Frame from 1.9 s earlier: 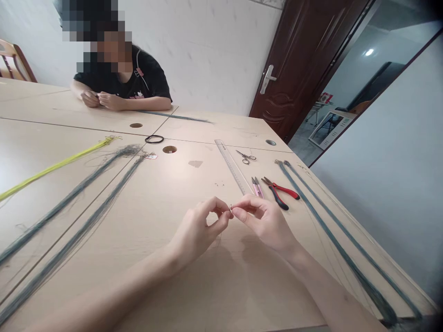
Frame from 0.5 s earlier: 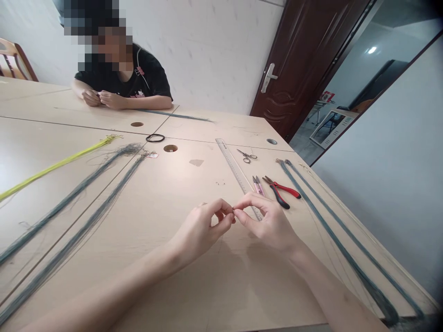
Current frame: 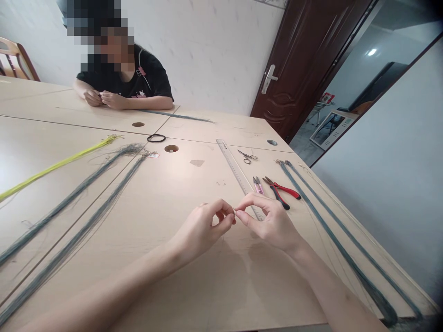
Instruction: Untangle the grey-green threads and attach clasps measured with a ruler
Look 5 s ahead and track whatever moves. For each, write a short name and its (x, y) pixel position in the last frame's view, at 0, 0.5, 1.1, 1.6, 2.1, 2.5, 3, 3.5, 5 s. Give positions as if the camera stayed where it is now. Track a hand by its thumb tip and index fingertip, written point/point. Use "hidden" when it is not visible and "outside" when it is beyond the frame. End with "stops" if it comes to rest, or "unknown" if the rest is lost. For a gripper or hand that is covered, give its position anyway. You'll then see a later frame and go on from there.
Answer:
single grey-green thread with small metal clasp: (235, 214) (234, 220) (237, 223) (239, 223) (239, 222) (238, 219) (238, 223) (237, 221) (222, 204)
left hand: (230, 216)/(233, 223) (230, 222)/(230, 228) (242, 224)/(239, 234) (242, 227)/(239, 240) (244, 226)/(239, 237) (241, 220)/(237, 229) (241, 225)/(237, 236) (239, 224)/(238, 234) (226, 198)/(224, 207)
right hand: (239, 213)/(238, 217) (238, 220)/(237, 222) (240, 222)/(241, 228) (244, 226)/(244, 229) (243, 229)/(245, 230) (242, 225)/(242, 225) (242, 227)/(242, 230) (242, 225)/(242, 227) (249, 197)/(245, 195)

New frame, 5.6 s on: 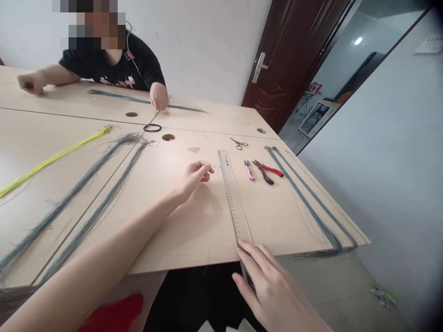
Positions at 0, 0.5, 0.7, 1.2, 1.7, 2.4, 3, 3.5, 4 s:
clear plastic ruler: (234, 207) (236, 222) (235, 227) (316, 216) (262, 196) (255, 195) (255, 197) stops
single grey-green thread with small metal clasp: (211, 169) (218, 178) (217, 178) (227, 203) (234, 212) (237, 213) stops
left hand: (212, 168)/(211, 173) (220, 177)/(219, 182) (219, 178)/(219, 183) (230, 198)/(227, 206) (236, 208)/(233, 216) (239, 212)/(236, 219) stops
right hand: (242, 268)/(236, 250) (235, 278)/(236, 291) (230, 281)/(224, 297) (284, 233)/(282, 230) (259, 221)/(263, 216) (257, 219)/(261, 213) stops

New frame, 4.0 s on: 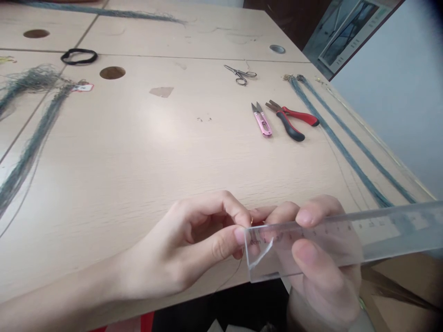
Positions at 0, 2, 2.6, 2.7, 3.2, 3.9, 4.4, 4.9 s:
clear plastic ruler: hidden (232, 148) (229, 163) stops
single grey-green thread with small metal clasp: (249, 227) (228, 204) (236, 213) (242, 220) (245, 221) (247, 225) stops
left hand: (259, 233)/(251, 250) (234, 194)/(222, 218) (241, 211)/(231, 228) (244, 221)/(235, 233) (244, 219)/(236, 232) (242, 223)/(242, 236) (240, 225)/(242, 234) (238, 228)/(243, 233)
right hand: (302, 239)/(306, 228) (229, 202)/(234, 221) (259, 214)/(256, 215) (252, 217)/(252, 228) (255, 218)/(258, 236) (261, 222)/(256, 235) (260, 220)/(258, 238) (262, 223)/(257, 243)

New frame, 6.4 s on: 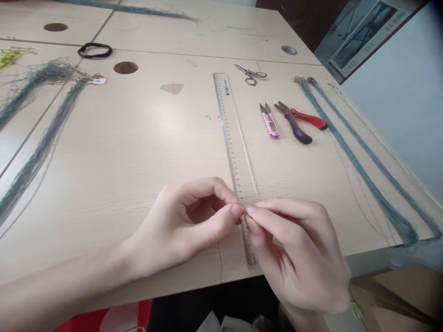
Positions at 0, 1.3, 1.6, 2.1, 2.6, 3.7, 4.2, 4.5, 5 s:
single grey-green thread with small metal clasp: (244, 210) (251, 221) (251, 222) (251, 222) (253, 226) (255, 234) stops
left hand: (243, 208)/(243, 223) (244, 223)/(247, 231) (244, 224)/(247, 232) (245, 225)/(248, 233) (245, 231)/(255, 234) (254, 244)/(253, 223) (255, 235)/(257, 244) (251, 234)/(257, 242) (250, 235)/(253, 244)
right hand: (252, 220)/(243, 222) (256, 225)/(256, 230) (256, 224)/(256, 229) (258, 224)/(255, 231) (263, 225)/(259, 230) (264, 228)/(260, 240) (265, 226)/(262, 239) (263, 227)/(258, 239) (262, 228)/(260, 241)

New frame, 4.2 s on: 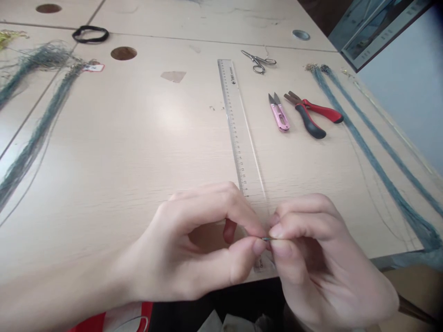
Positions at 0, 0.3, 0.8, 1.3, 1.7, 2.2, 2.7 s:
left hand: (268, 242)/(270, 253) (264, 240)/(271, 251) (261, 241)/(266, 252) (262, 241)/(267, 253) (260, 242)/(265, 249) (257, 240)/(261, 255) (256, 239)/(258, 255)

